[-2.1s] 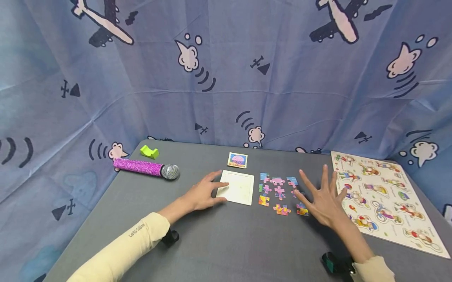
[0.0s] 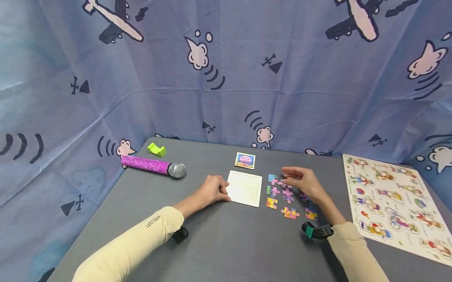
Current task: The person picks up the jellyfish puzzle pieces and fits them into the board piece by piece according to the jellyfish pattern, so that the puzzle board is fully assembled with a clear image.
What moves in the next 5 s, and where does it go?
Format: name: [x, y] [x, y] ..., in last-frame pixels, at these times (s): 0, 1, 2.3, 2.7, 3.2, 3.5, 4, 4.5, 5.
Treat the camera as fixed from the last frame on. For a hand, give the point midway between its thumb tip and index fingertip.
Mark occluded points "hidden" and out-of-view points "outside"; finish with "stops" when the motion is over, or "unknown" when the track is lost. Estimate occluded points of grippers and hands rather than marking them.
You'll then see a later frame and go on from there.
light blue corner puzzle piece with pink tab: [273, 179] [273, 179] [269, 178] [266, 176] [260, 177] [256, 177] [249, 177] [243, 177] [236, 177]
right hand: [290, 175] [282, 177] [281, 175] [279, 175] [272, 175] [268, 175] [262, 175] [255, 175] [248, 176]

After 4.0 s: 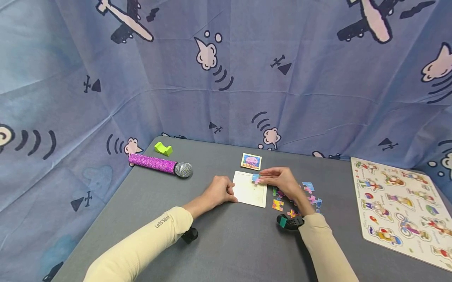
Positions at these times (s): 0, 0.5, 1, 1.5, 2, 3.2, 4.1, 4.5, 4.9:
light blue corner puzzle piece with pink tab: [256, 179] [249, 178] [242, 178] stops
right hand: [268, 177] [261, 177] [254, 177] [251, 178] [252, 178] [260, 173] [288, 175] [302, 180] [303, 183]

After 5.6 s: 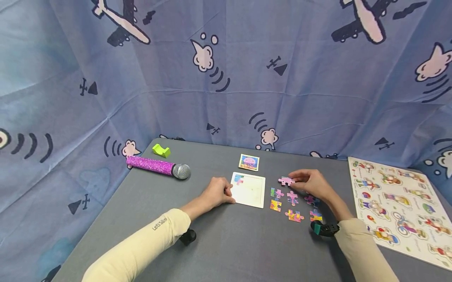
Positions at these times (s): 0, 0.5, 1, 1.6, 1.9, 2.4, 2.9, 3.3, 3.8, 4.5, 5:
pink edge puzzle piece: [286, 181] [282, 181] [282, 180] [279, 178] [273, 178] [264, 179] [256, 180] [252, 179] [247, 180] stops
right hand: [297, 181] [293, 181] [293, 181] [290, 178] [285, 178] [275, 179] [267, 180] [263, 181] [259, 181] stops

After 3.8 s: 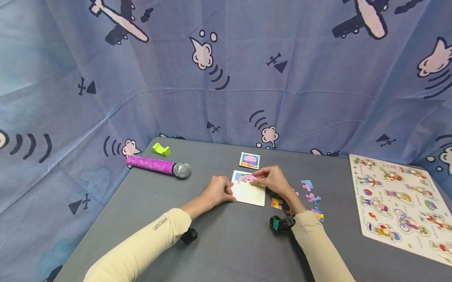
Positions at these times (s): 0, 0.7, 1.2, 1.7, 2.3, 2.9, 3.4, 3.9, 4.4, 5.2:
right hand: [260, 179] [259, 180] [260, 179] [261, 176] [277, 172] [297, 173] [311, 175] [319, 182] [317, 182] [318, 185]

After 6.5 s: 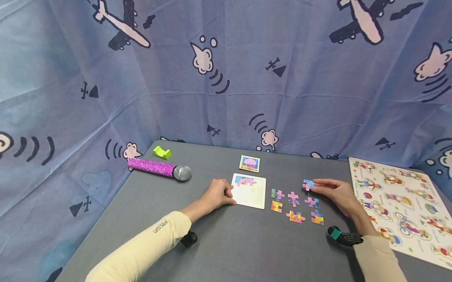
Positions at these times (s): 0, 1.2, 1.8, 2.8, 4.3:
blue and pink corner puzzle piece: [309, 185] [282, 182] [268, 181] [258, 183] [258, 183]
right hand: [320, 184] [294, 181] [280, 180] [269, 183] [282, 182]

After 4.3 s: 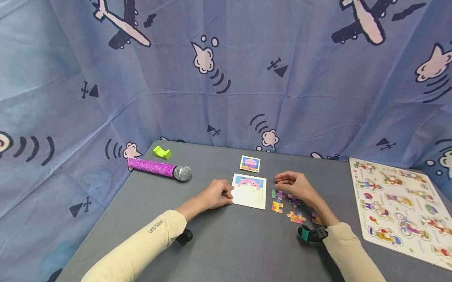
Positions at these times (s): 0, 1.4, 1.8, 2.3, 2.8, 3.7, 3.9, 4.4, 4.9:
green and purple edge puzzle piece: [278, 194] [278, 188] [278, 186] [278, 182] [266, 183] [244, 186] [242, 186] stops
right hand: [283, 182] [287, 186] [287, 185] [288, 182] [277, 183] [255, 186] [252, 187] stops

